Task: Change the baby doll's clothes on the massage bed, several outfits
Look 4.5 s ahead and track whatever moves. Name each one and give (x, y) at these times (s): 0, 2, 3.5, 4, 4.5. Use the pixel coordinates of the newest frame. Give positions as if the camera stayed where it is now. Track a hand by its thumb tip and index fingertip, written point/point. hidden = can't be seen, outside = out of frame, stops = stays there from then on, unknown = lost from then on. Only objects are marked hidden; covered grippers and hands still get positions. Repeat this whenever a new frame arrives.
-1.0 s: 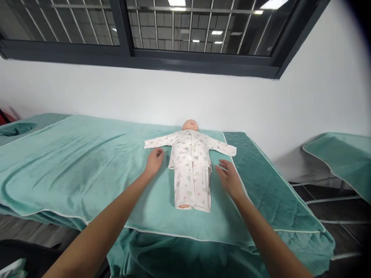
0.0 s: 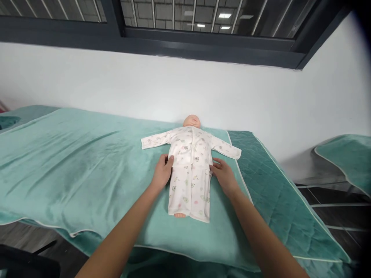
right hand: (209, 164)/(211, 159) outside/(185, 257) outside/(265, 273) unknown

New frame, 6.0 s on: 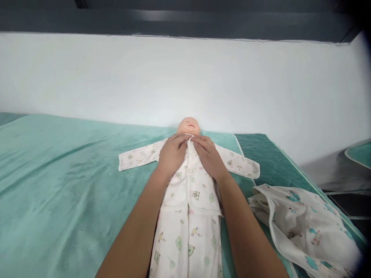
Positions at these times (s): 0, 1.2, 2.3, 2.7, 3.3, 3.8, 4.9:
left hand: (185, 141)/(195, 136) (187, 156)/(191, 150) (186, 156)/(193, 149) (187, 156)/(195, 150) (185, 156)/(195, 150) (187, 157)/(192, 151) (185, 157)/(197, 153)
right hand: (196, 143)/(190, 141) (201, 157)/(193, 155) (195, 161)/(187, 154) (200, 157)/(192, 155) (198, 157)/(194, 155) (193, 153)/(191, 156) (197, 149)/(197, 154)

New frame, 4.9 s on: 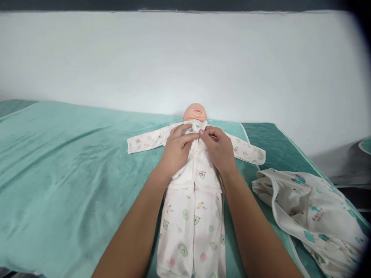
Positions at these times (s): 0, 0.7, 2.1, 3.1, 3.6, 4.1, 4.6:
white printed baby shirt: (195, 154) (195, 154) (195, 155) (168, 152) (161, 159) stops
left hand: (191, 139)/(203, 135) (198, 154)/(197, 156) (197, 155)/(199, 150) (164, 132)/(164, 135) (169, 135)/(174, 130) (158, 135)/(162, 128) (153, 135)/(158, 129)
right hand: (203, 131)/(202, 136) (205, 137)/(204, 133) (201, 149)/(201, 155) (221, 139)/(222, 138) (217, 140)/(214, 132) (205, 132)/(204, 121) (164, 137)/(165, 131)

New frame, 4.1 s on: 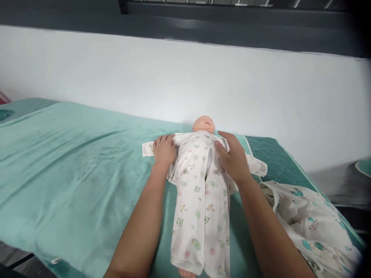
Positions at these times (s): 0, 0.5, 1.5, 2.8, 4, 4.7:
baby doll: (202, 174) (201, 172) (210, 174) (204, 171) (195, 170) (190, 167)
white printed baby shirt: (173, 164) (172, 162) (178, 161) (227, 161) stops
left hand: (172, 141)/(175, 135) (167, 141)/(171, 136) (161, 145)/(161, 130) (224, 140)/(226, 139) (223, 141)/(224, 137) (221, 140)/(219, 135)
right hand: (217, 143)/(216, 133) (177, 144)/(177, 138) (188, 137)/(185, 133) (234, 146)/(232, 145) (245, 146)/(241, 146) (258, 147)/(257, 144)

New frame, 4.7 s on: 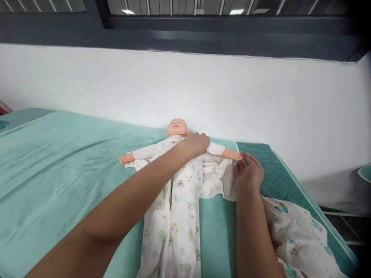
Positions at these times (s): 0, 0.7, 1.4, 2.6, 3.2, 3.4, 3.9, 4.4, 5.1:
baby doll: (175, 178) (178, 185) stops
white printed baby shirt: (213, 173) (213, 184) stops
white printed baby pants: (173, 210) (172, 209) (169, 222) (171, 237) (173, 245) (173, 246) (174, 246) (176, 243) (177, 234)
left hand: (205, 151)/(204, 145) (173, 154)/(175, 144) (171, 155)/(175, 156) (175, 166)/(170, 169) (170, 170)/(167, 177) (164, 173)/(162, 181) (159, 178)/(158, 185) (151, 191)/(158, 188) (157, 182)/(159, 185)
right hand: (244, 157)/(244, 153) (188, 154)/(189, 143) (184, 163)/(188, 155) (188, 168)/(194, 171) (188, 180)/(197, 180) (190, 183)/(200, 183) (197, 190)/(206, 186) (206, 203)/(206, 187) (208, 193)/(209, 191)

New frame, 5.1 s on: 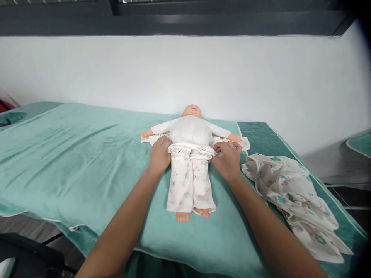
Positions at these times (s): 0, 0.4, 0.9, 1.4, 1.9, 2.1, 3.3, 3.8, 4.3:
white printed baby pants: (191, 178) (191, 173) (191, 177) (191, 172) (192, 172) (191, 176) outside hidden hidden
left hand: (170, 148)/(172, 150) (173, 145)/(176, 146) (169, 160)/(172, 158) (171, 151)/(174, 151) (168, 162)/(174, 158) (166, 170)/(173, 166) (134, 264)/(160, 235) unknown
right hand: (213, 153)/(213, 151) (208, 153)/(211, 151) (205, 164)/(209, 156) (206, 156)/(213, 158) (209, 155)/(209, 150) (207, 165)/(206, 161) outside/(224, 244) unknown

